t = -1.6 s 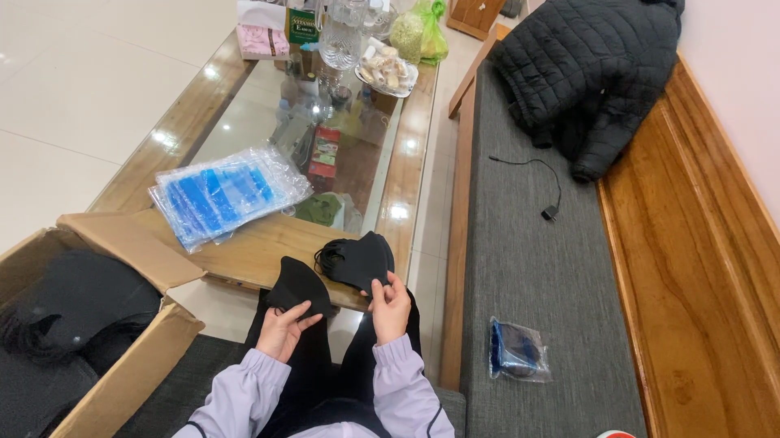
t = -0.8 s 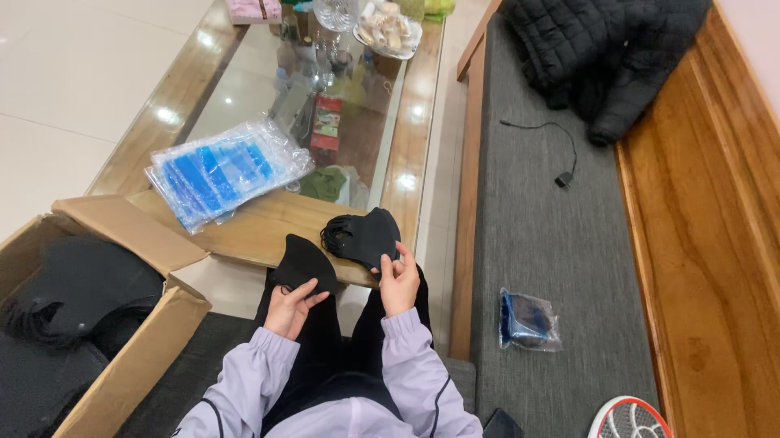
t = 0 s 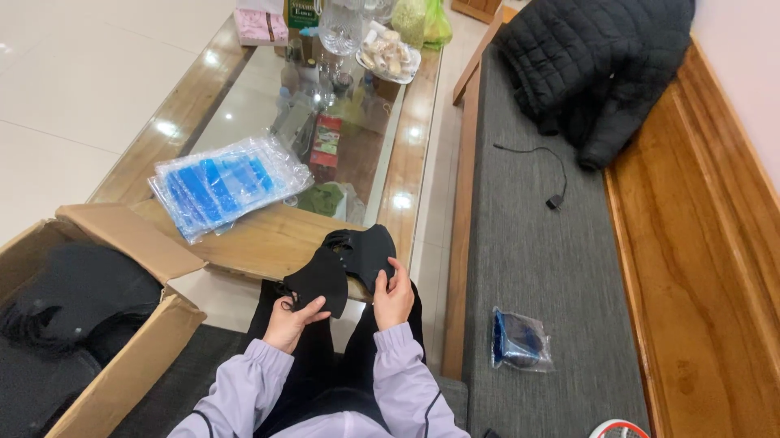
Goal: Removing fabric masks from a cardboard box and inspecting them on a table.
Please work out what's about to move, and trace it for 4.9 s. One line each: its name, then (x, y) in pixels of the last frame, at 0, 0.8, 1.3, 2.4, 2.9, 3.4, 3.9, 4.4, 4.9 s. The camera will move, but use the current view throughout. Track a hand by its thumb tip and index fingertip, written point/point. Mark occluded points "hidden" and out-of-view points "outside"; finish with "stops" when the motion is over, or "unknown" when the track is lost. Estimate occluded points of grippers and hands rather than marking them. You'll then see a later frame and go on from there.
left hand: (330, 295)/(312, 304) (327, 301)/(328, 299) (319, 296)/(321, 293) (318, 298)/(292, 309) (318, 297)/(301, 304) (319, 298)/(316, 287) (323, 296)/(319, 284) (326, 300)/(324, 291) (329, 305)/(331, 296)
right hand: (382, 272)/(389, 260) (340, 292)/(337, 268) (325, 302)/(320, 291) (382, 263)/(390, 256) (384, 265)/(394, 252) (386, 263)/(399, 249) (384, 266)/(399, 250) (387, 265)/(393, 249) (336, 285)/(333, 276)

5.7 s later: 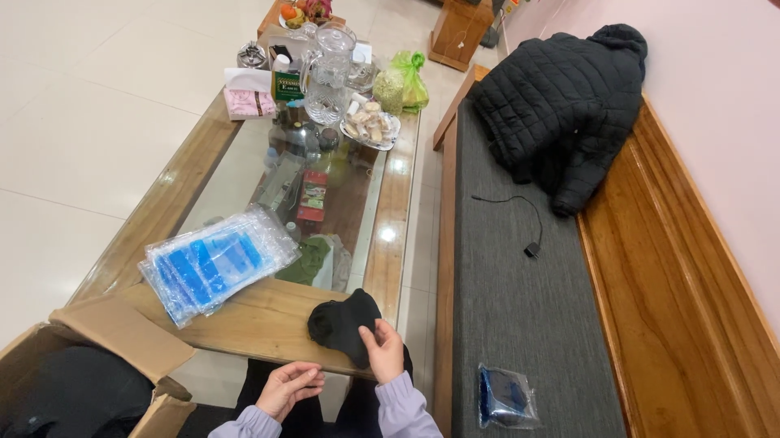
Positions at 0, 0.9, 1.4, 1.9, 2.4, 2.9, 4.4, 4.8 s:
left hand: (315, 371)/(321, 367) (318, 371)/(321, 366) (319, 372)/(322, 367) (326, 347)/(330, 336) (335, 343)/(346, 307) (338, 351)/(352, 310) (336, 359)/(358, 316) (343, 354)/(356, 316)
right hand: (361, 327)/(369, 322) (375, 329)/(385, 316) (368, 334)/(383, 317) (362, 336)/(381, 316) (358, 345)/(366, 329) (359, 348)/(364, 319) (357, 355)/(368, 316) (358, 352)/(362, 321)

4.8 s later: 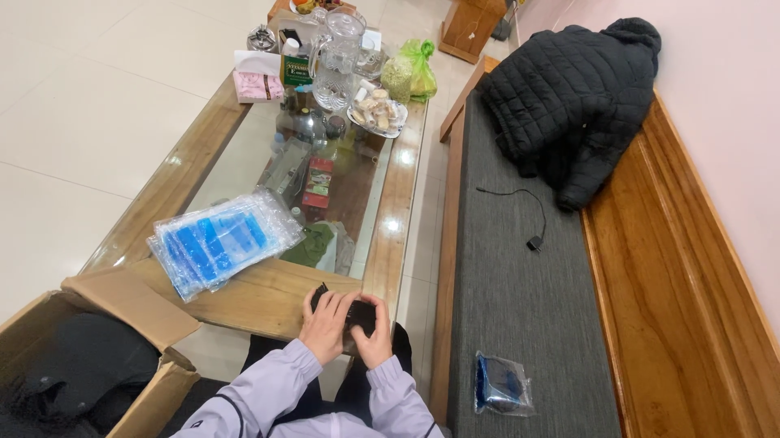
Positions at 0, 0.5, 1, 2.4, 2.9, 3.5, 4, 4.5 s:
clear plastic bag with blue print: (228, 240) (228, 240) (228, 240) (231, 240) (259, 253) (297, 293) (296, 291) (320, 289)
left hand: (343, 329)/(357, 293) (335, 332)/(357, 293) (343, 323)/(341, 281) (257, 260)/(252, 244) (276, 284)/(283, 270) (329, 307)/(316, 298) (320, 307)/(315, 304) (340, 320)/(335, 316)
right hand: (357, 327)/(362, 297) (358, 326)/(363, 302) (357, 319)/(362, 302) (342, 310)/(349, 305) (345, 307)/(352, 303) (356, 310)/(372, 297) (344, 318)/(355, 303) (352, 303)/(355, 299)

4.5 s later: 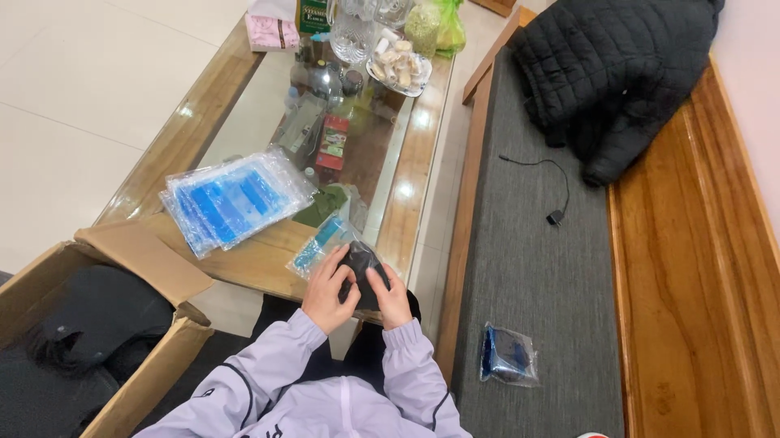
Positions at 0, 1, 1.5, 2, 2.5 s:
stack of black fabric masks: (363, 274) (340, 295) (333, 277) (367, 273) (365, 274)
clear plastic bag with blue print: (334, 253) (341, 299) (334, 276) (366, 273) (365, 275)
left hand: (354, 286)/(349, 281) (338, 290)/(337, 280) (326, 272)/(341, 263) (340, 287)/(338, 243) (351, 283)/(358, 251)
right hand: (366, 269)/(369, 265) (365, 285)/(364, 269) (359, 287)/(386, 262) (367, 289)/(408, 247) (373, 286)/(379, 267)

